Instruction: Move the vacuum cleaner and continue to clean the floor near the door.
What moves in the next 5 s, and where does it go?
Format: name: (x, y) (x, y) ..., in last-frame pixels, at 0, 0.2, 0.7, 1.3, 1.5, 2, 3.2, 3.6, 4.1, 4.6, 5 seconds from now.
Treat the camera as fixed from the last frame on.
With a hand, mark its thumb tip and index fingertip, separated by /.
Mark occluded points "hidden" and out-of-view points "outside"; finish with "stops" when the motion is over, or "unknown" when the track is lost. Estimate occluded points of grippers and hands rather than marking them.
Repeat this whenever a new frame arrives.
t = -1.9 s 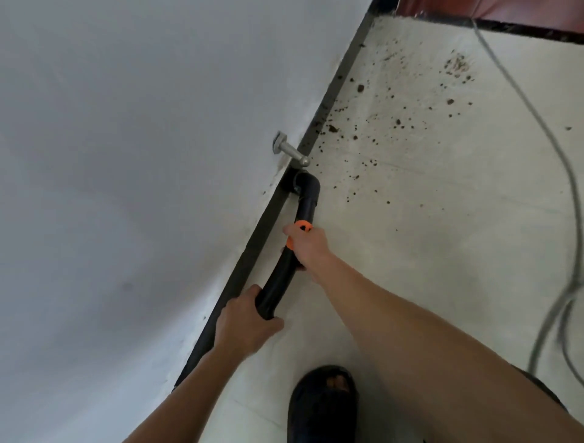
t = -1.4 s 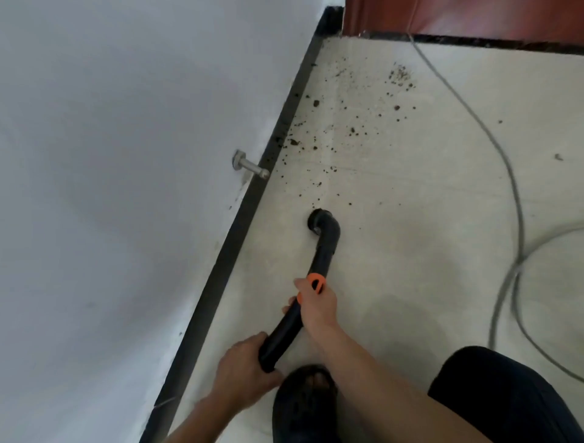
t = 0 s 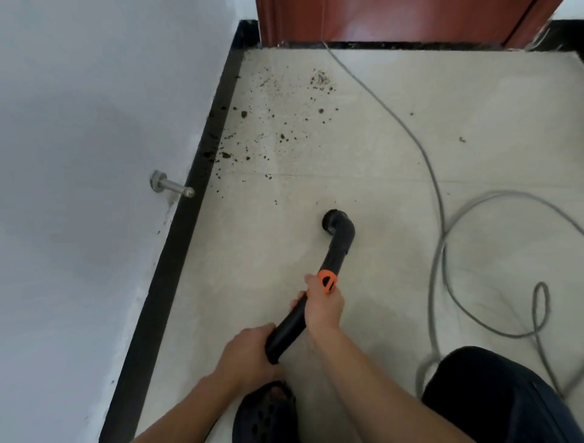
black vacuum wand with orange collar and round brush: (326, 280) (372, 233) (302, 270) (278, 254) (272, 248) (275, 216) (239, 205) (222, 222) (234, 194) (234, 159) (228, 160)
left hand: (285, 372)/(272, 353) (327, 310)/(318, 292) (266, 368)/(258, 351) (256, 354)/(247, 341) (251, 346)/(241, 334) (261, 304)/(252, 293) (233, 288)/(221, 282) (212, 300)/(204, 293) (225, 264)/(217, 258) (235, 231)/(225, 221) (225, 232)/(217, 222)
right hand: (303, 279)/(308, 286) (349, 229)/(353, 238) (282, 271)/(287, 278) (257, 260)/(265, 263) (250, 252)/(258, 257) (257, 224)/(264, 225) (224, 217)/(230, 217) (203, 230)/(212, 232) (216, 202)/(223, 203) (219, 168)/(223, 173) (212, 169)/(218, 173)

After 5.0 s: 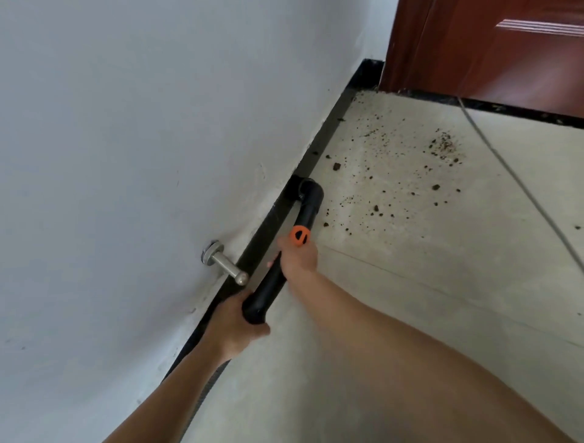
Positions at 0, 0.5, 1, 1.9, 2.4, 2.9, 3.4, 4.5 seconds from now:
black vacuum wand with orange collar and round brush: (299, 236) (343, 317) (331, 280) (271, 318) (402, 310) (373, 297) (532, 364) (391, 285)
left hand: (267, 334)/(260, 314) (272, 408)/(277, 384) (281, 378)/(275, 357) (229, 411)/(225, 399) (338, 358)/(337, 343) (318, 358)/(321, 346) (434, 370)/(436, 357) (354, 357)/(342, 346)
right hand: (277, 239)/(282, 244) (316, 316)/(324, 320) (307, 281)/(312, 284) (275, 282)/(279, 285) (407, 277)/(411, 284) (375, 263)/(379, 268) (545, 334)/(552, 344) (385, 253)/(390, 256)

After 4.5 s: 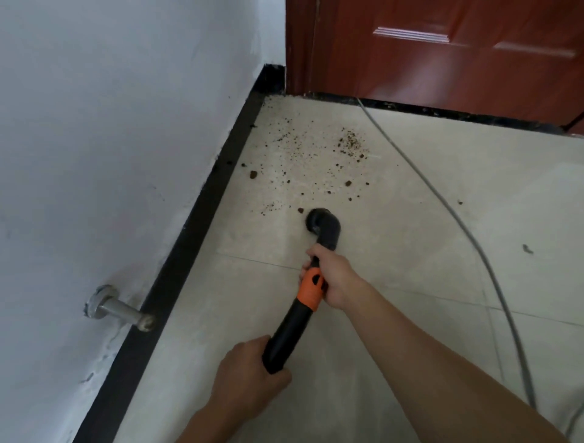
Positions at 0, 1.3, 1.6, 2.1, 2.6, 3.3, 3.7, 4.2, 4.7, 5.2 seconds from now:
black vacuum wand with orange collar and round brush: (311, 288) (251, 269) (246, 258) (311, 272) (260, 217) (236, 299) (264, 255) (315, 251) (287, 230) (270, 210)
left hand: (284, 373)/(272, 364) (234, 350)/(223, 348) (230, 334)/(218, 331) (269, 335)/(264, 331) (247, 282)/(236, 279) (200, 366)/(195, 356) (234, 317)/(230, 307) (270, 297)/(272, 287) (268, 291)/(261, 280) (252, 270)/(243, 263)
right hand: (303, 257)/(308, 258) (242, 241)/(246, 244) (238, 227)/(242, 231) (310, 241)/(313, 246) (249, 194)/(252, 198) (243, 250)/(250, 252) (270, 219)/(273, 225) (322, 221)/(322, 231) (282, 202)/(287, 209) (264, 185)/(269, 190)

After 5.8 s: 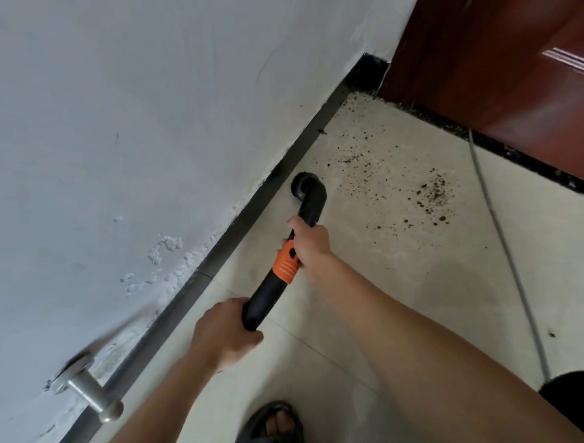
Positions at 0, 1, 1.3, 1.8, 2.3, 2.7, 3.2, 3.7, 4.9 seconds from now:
black vacuum wand with orange collar and round brush: (287, 261) (274, 257) (294, 279) (329, 246) (300, 293) (341, 313) (363, 353) (388, 302) (401, 235)
left hand: (254, 334)/(247, 326) (245, 331)/(240, 318) (254, 336)/(245, 326) (292, 313)/(282, 307) (262, 371)/(249, 356) (285, 370)/(277, 352) (293, 391)/(298, 379) (334, 363)/(325, 348) (356, 289)/(353, 276)
right hand: (288, 224)/(293, 232) (275, 221)/(278, 228) (297, 239)/(301, 246) (325, 210)/(328, 218) (302, 250)/(304, 258) (354, 272)/(354, 280) (387, 313)/(383, 322) (398, 263)/(400, 272) (405, 204)/(406, 213)

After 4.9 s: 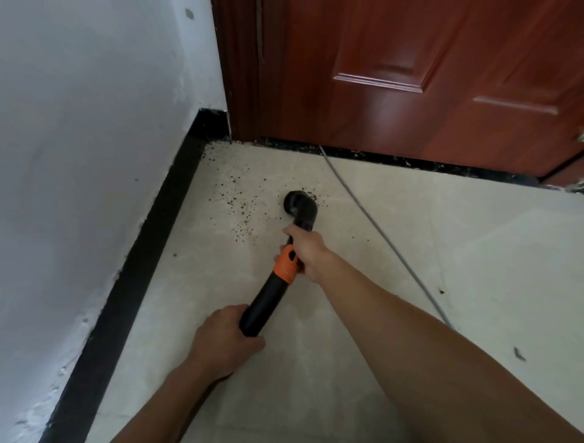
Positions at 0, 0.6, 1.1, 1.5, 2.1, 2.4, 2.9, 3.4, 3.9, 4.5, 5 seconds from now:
black vacuum wand with orange collar and round brush: (287, 264) (283, 256) (336, 292) (324, 225) (318, 222) (294, 206) (314, 247) (330, 215) (341, 301) (251, 319) (237, 319)
left hand: (263, 339)/(257, 325) (253, 330)/(245, 322) (285, 353)/(287, 335) (300, 292)/(293, 282) (295, 281)/(290, 271) (278, 270)/(271, 260) (290, 316)/(282, 306) (314, 281)/(306, 274) (280, 360)/(281, 347) (215, 402)/(198, 390) (216, 388)/(204, 384)
right hand: (281, 232)/(288, 239) (280, 224)/(284, 231) (342, 259)/(343, 268) (318, 200)/(321, 206) (312, 195)/(314, 202) (284, 184)/(287, 192) (309, 220)/(312, 229) (318, 191)/(323, 197) (358, 261)/(358, 272) (263, 269)/(266, 276) (243, 269)/(249, 277)

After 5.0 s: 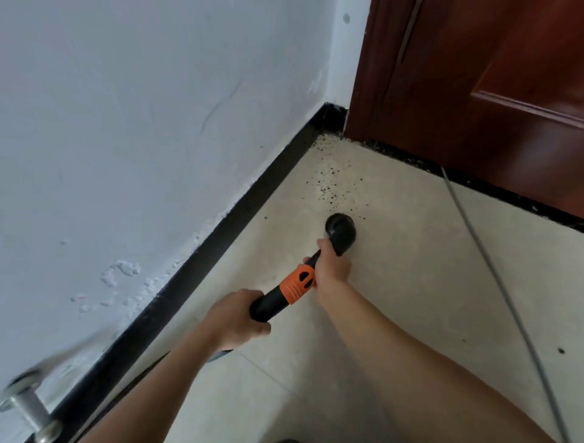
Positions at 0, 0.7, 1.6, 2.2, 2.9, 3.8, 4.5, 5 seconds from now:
black vacuum wand with orange collar and round brush: (297, 283) (293, 245) (360, 252) (369, 213) (329, 214) (243, 273) (328, 190) (330, 154)
left hand: (265, 328)/(258, 319) (253, 312)/(245, 306) (321, 311)/(318, 302) (340, 269)/(330, 260) (311, 278)/(295, 276) (212, 340)/(208, 329) (307, 241)/(302, 236) (314, 202)/(307, 198)
right hand: (316, 245)/(319, 254) (302, 205)/(306, 214) (363, 219)/(359, 234) (364, 186)/(364, 200) (321, 189)/(324, 200) (243, 233)/(248, 242) (324, 162)/(327, 174) (323, 135)/(326, 144)

